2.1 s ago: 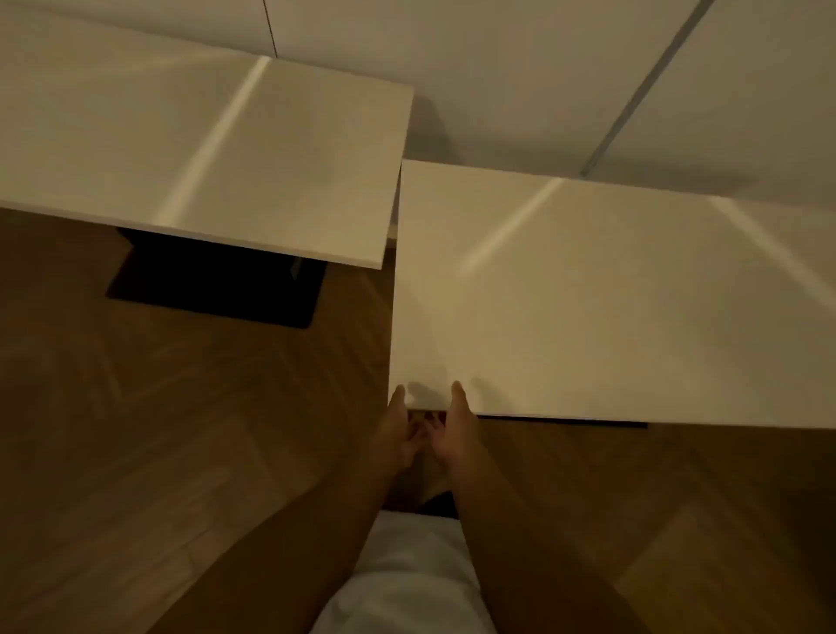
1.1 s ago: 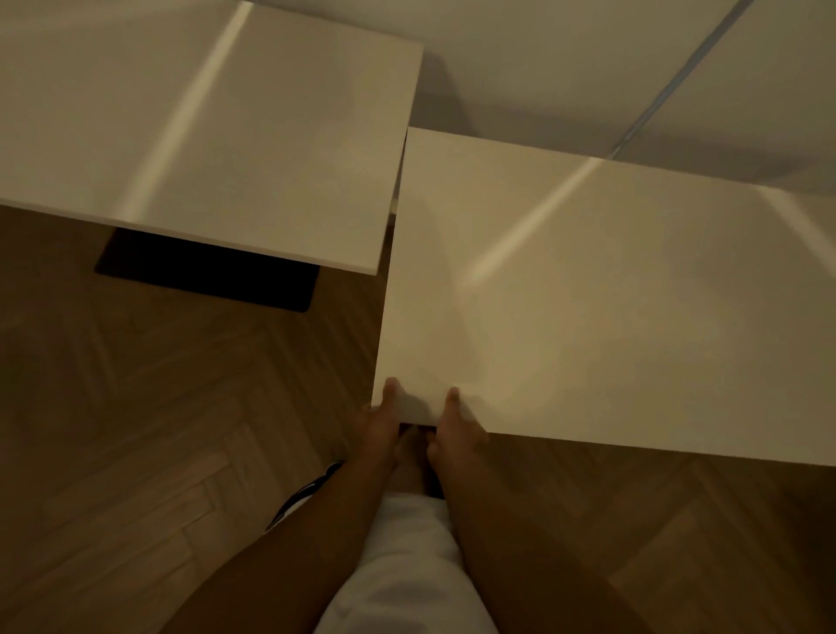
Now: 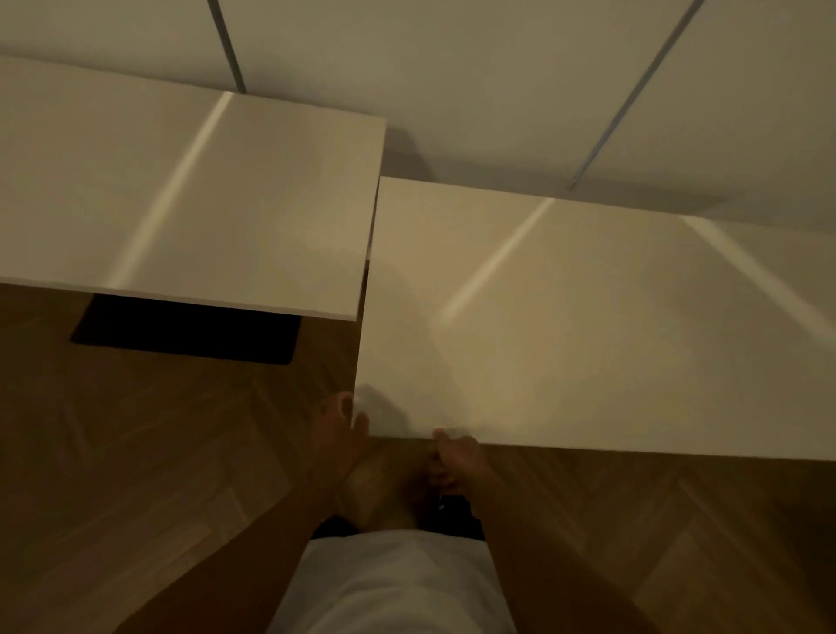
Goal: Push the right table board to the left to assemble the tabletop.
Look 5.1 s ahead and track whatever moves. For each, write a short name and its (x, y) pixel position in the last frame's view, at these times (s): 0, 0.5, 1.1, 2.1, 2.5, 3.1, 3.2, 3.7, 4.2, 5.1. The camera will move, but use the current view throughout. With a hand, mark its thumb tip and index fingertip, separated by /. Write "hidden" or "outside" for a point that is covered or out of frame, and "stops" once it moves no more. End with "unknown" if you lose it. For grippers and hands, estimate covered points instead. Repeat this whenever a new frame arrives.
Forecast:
white table board: (620, 314) (620, 314) (620, 314) (628, 311) (633, 312) (636, 311) stops
left hand: (363, 416)/(351, 404) (463, 440)/(455, 410) (607, 461)/(587, 418) (673, 453)/(644, 397) (671, 454)/(652, 396) (665, 447)/(646, 388) (664, 448)/(643, 390) (666, 421)/(634, 387) (687, 395)/(677, 378) (711, 255)/(688, 246)
right hand: (437, 428)/(434, 453) (514, 451)/(535, 434) (632, 470)/(658, 431) (671, 454)/(672, 402) (668, 453)/(668, 399) (664, 447)/(662, 393) (663, 450)/(661, 395) (678, 417)/(679, 382) (708, 391)/(710, 379) (722, 255)/(720, 242)

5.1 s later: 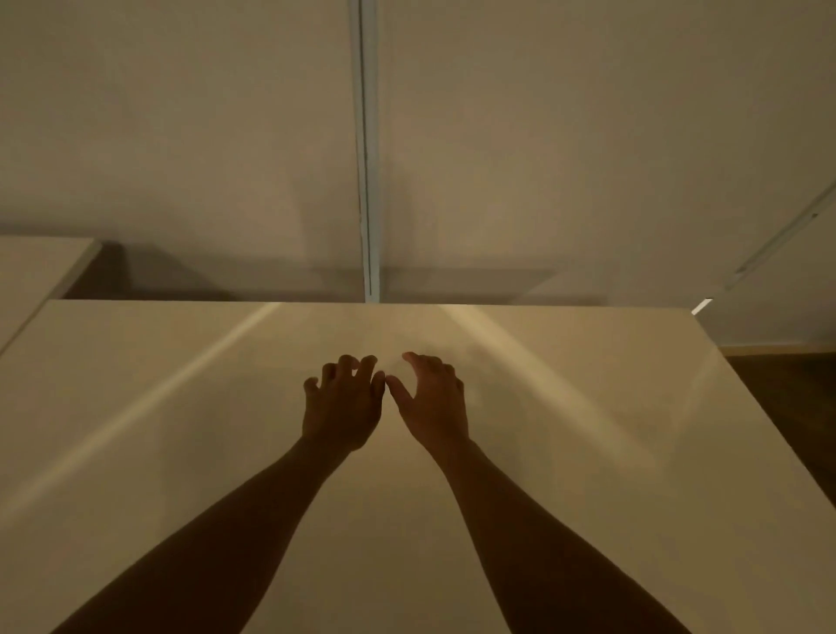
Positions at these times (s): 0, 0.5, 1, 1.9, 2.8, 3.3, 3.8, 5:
white table board: (385, 464) (385, 464) (371, 455) (369, 432) (371, 414) (371, 414) (371, 414) (423, 388)
left hand: (379, 376)/(370, 362) (361, 307)/(346, 300) (373, 307)/(353, 312) (374, 292)/(353, 300) (365, 344)/(353, 315) (383, 420)/(387, 394) (390, 567)/(384, 525) (688, 616)/(668, 530)
right hand: (392, 374)/(406, 354) (383, 313)/(397, 301) (380, 299)/(396, 314) (379, 285)/(389, 301) (374, 336)/(383, 315) (388, 417)/(404, 393) (404, 554)/(420, 510) (655, 577)/(683, 519)

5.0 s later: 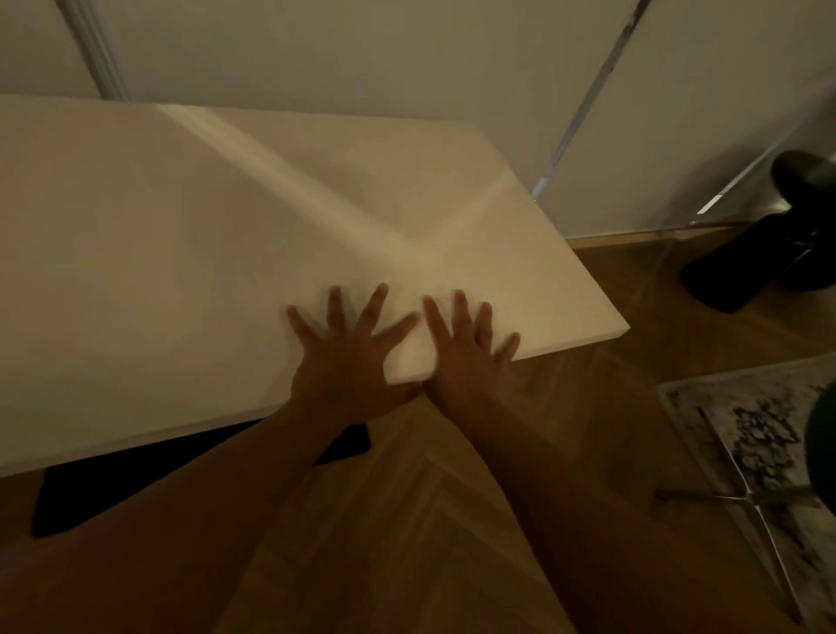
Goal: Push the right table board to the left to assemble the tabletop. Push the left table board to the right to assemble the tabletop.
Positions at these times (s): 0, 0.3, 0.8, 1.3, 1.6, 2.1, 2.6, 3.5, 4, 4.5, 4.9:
white table board: (176, 235) (181, 234) (180, 225) (153, 217) (153, 217) (153, 217) (135, 233) (122, 228) (97, 237) (97, 237) (84, 232)
left hand: (428, 383)/(414, 304) (433, 371)/(416, 296) (441, 343)/(421, 275) (360, 368)/(353, 289) (152, 426)/(111, 320) outside outside outside outside outside outside
right hand: (416, 369)/(434, 295) (407, 353)/(429, 290) (421, 328)/(435, 264) (375, 371)/(387, 294) (190, 424)/(179, 323) outside outside outside outside outside outside

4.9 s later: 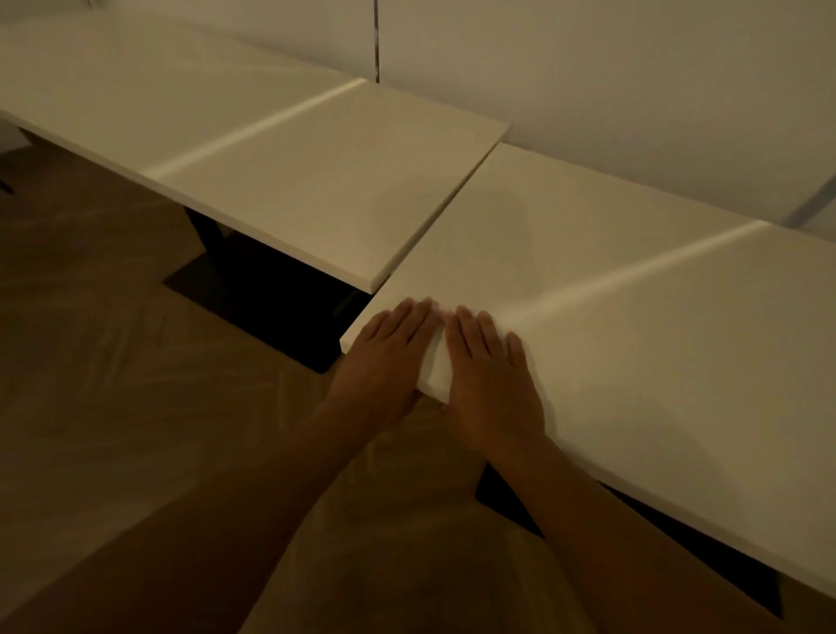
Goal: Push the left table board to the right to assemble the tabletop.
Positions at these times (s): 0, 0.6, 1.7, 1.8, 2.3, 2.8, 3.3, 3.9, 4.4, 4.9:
white table board: (725, 353) (720, 349) (728, 343) (728, 343) (728, 343) (746, 347) (748, 354) (756, 346) (743, 354) (743, 354)
left hand: (428, 385)/(432, 309) (424, 360)/(432, 291) (565, 424)/(603, 313) (648, 448)/(684, 328) outside outside outside outside outside (767, 395)/(754, 359)
right hand: (443, 385)/(454, 308) (437, 366)/(454, 289) (568, 420)/(661, 328) (677, 459)/(795, 378) outside outside outside outside outside (804, 414)/(826, 382)

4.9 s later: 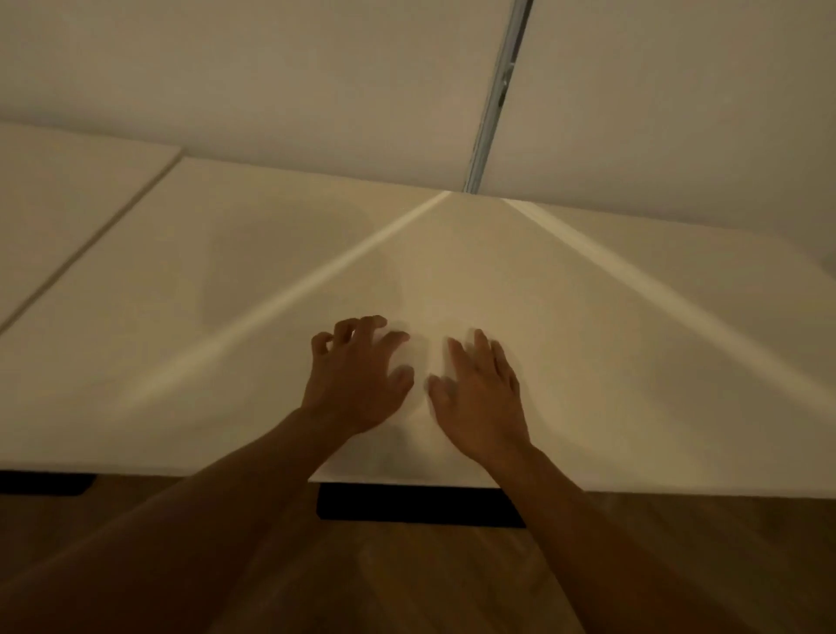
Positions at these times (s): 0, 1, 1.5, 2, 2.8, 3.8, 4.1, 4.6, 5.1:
white table board: (457, 320) (457, 320) (419, 309) (413, 295) (415, 290) (447, 317) (447, 317) (447, 317) (504, 303)
left hand: (410, 366)/(404, 334) (287, 178)/(278, 171) (250, 157)/(238, 178) (252, 149)/(244, 182) (251, 155)/(250, 175) (310, 254)/(311, 236) (349, 309)/(349, 296) (508, 487)/(511, 391) (630, 490)/(588, 393)
right hand: (436, 372)/(454, 335) (295, 181)/(308, 180) (258, 157)/(264, 178) (258, 155)/(266, 177) (265, 150)/(275, 170) (317, 263)/(333, 247) (371, 311)/(391, 283) (494, 452)/(529, 371) (623, 489)/(633, 397)

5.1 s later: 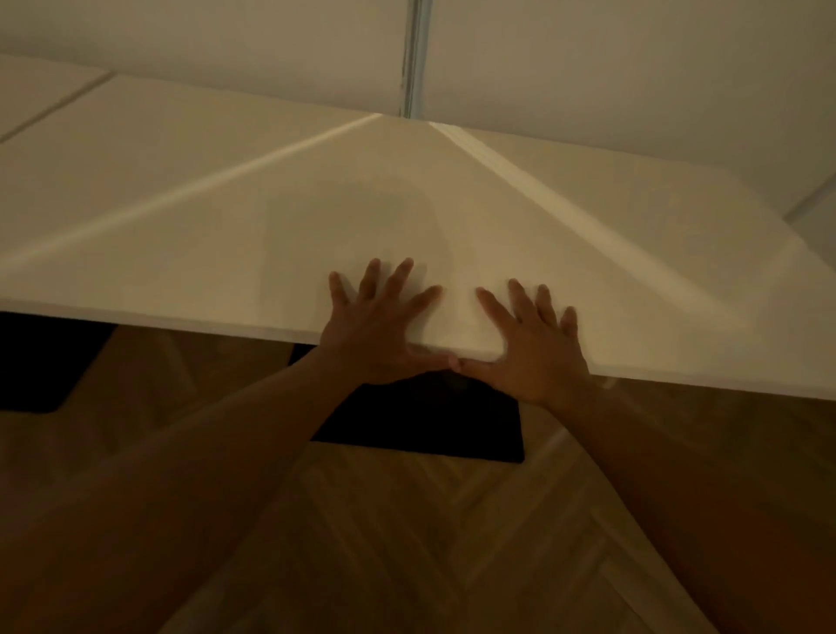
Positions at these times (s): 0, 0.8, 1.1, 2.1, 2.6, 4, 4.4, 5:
white table board: (411, 220) (418, 224) (424, 220) (414, 208) (414, 208) (429, 224) (432, 226) (430, 239)
left hand: (455, 358)/(439, 279) (458, 354)/(437, 277) (461, 350)/(440, 278) (451, 296)/(445, 276) (450, 239)/(437, 232) (448, 131)/(428, 137) (446, 129)/(425, 136) (435, 122)/(426, 117)
right hand: (452, 358)/(485, 284) (460, 364)/(476, 292) (462, 356)/(477, 290) (467, 284)/(479, 257) (472, 256)/(482, 235) (438, 129)/(467, 142) (436, 131)/(465, 135) (433, 126)/(458, 120)

